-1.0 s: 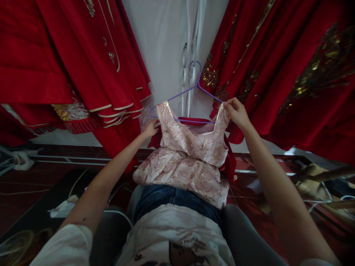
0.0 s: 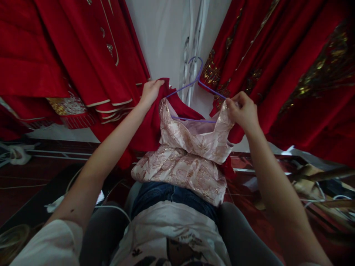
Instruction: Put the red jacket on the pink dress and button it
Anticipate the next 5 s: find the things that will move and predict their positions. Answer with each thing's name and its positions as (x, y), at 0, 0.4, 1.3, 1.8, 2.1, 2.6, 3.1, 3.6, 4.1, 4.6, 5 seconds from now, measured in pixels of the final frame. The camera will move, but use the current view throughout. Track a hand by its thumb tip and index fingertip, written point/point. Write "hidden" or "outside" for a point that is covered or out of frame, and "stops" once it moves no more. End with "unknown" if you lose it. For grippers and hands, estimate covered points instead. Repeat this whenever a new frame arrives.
red jacket: (161, 107) (158, 129) (166, 115) (161, 114) (162, 112) (183, 103) (189, 103) (192, 105) (194, 106) (194, 108) (191, 111)
left hand: (161, 79)/(161, 84) (186, 93)/(179, 103) (183, 124)/(171, 129) (188, 121)/(178, 128) (185, 120)/(175, 127) (173, 105)/(171, 106) (172, 109)/(169, 110) (174, 111)/(171, 109) (176, 112)/(173, 110) (176, 112)/(174, 112) (179, 120)/(182, 121)

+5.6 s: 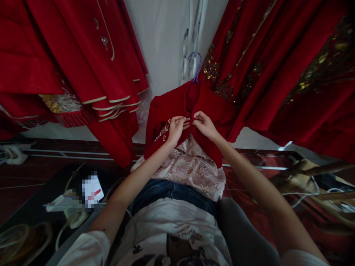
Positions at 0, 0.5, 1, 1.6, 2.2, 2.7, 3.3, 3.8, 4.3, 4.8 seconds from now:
red jacket: (190, 115) (191, 115) (192, 119) (191, 118) (191, 119) (191, 120) (190, 122) (191, 118) stops
left hand: (186, 118)/(184, 119) (187, 116)/(188, 116) (191, 112)/(190, 111) (191, 118)/(191, 113) (192, 117)/(191, 114) (190, 117)/(191, 114) (190, 119)/(192, 116) (190, 119)/(194, 117) (172, 130)/(171, 124) (173, 131)/(170, 124)
right hand: (193, 123)/(195, 119) (192, 123)/(195, 119) (200, 107)/(203, 104) (193, 114)/(193, 111) (194, 113)/(194, 110) (195, 114)/(192, 110) (195, 115)/(192, 112) (197, 116)/(194, 112) (190, 138)/(194, 131) (193, 138)/(196, 131)

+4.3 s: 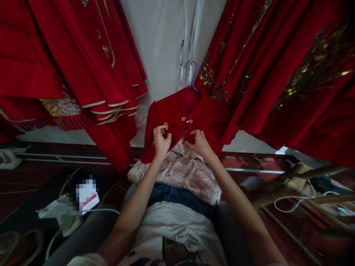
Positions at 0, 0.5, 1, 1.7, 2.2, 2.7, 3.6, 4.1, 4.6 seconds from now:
red jacket: (186, 122) (185, 123) (184, 124) (185, 123) (186, 123) (181, 127) stops
left hand: (169, 134)/(168, 128) (170, 135)/(167, 128) (171, 132)/(171, 128) (169, 130)/(169, 126) (167, 130)/(168, 126) (169, 151)/(161, 141) (162, 144)/(162, 140) (170, 148)/(169, 144) (171, 149)/(171, 147)
right hand: (187, 141)/(190, 135) (189, 141)/(193, 135) (187, 136)/(189, 132) (171, 127)/(170, 125) (172, 127)/(171, 126) (184, 150)/(187, 144) (191, 145)/(194, 143) (175, 150)/(179, 148) (174, 145)/(177, 144)

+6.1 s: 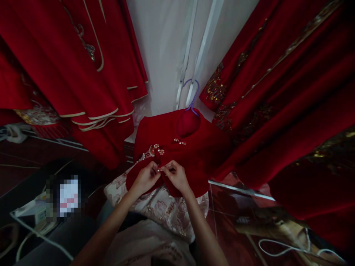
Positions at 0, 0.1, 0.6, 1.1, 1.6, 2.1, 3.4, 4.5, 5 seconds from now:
red jacket: (177, 149) (177, 150) (164, 151) (164, 151) (164, 151) (160, 152) (165, 155) stops
left hand: (159, 173)/(158, 172) (159, 173)/(158, 172) (150, 172)/(148, 172) (150, 172)/(151, 171) (148, 174)/(147, 174) (150, 176)/(148, 174) (146, 178)/(149, 172) (153, 176)/(151, 174) (149, 163)/(148, 159)
right hand: (162, 168)/(165, 169) (161, 168)/(165, 169) (152, 170)/(158, 171) (155, 169)/(159, 171) (153, 171)/(156, 171) (153, 171)/(156, 170) (168, 171)/(166, 169) (169, 172)/(167, 171) (175, 171)/(173, 170)

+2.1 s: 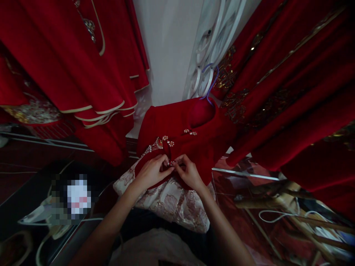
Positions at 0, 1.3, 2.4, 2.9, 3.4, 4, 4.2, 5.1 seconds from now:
red jacket: (179, 143) (184, 147) (184, 146) (188, 149) stops
left hand: (171, 168)/(168, 167) (165, 170)/(168, 164) (173, 168)/(170, 166) (169, 156)/(167, 152) (171, 145)/(172, 144) (190, 139)/(193, 133) (195, 136)/(194, 133) unknown
right hand: (174, 163)/(175, 162) (190, 162)/(186, 160) (191, 162)/(188, 162) (198, 161)/(195, 161) (201, 162)/(197, 161) (204, 162)/(200, 161) stops

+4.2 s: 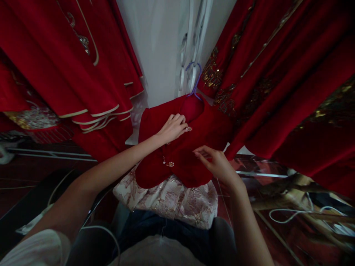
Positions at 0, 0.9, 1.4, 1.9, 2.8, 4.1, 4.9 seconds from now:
pink brocade dress: (168, 199) (168, 199) (168, 199) (168, 199) (168, 199) (171, 193) (182, 199)
red jacket: (181, 143) (181, 143) (181, 143) (183, 150) (186, 117) (148, 148) (148, 148)
right hand: (197, 154)/(193, 154) (197, 154)/(193, 154) (194, 155)/(191, 155) (192, 127)/(191, 120) (215, 117)/(213, 119) (239, 144)/(237, 144) (255, 144)/(255, 141)

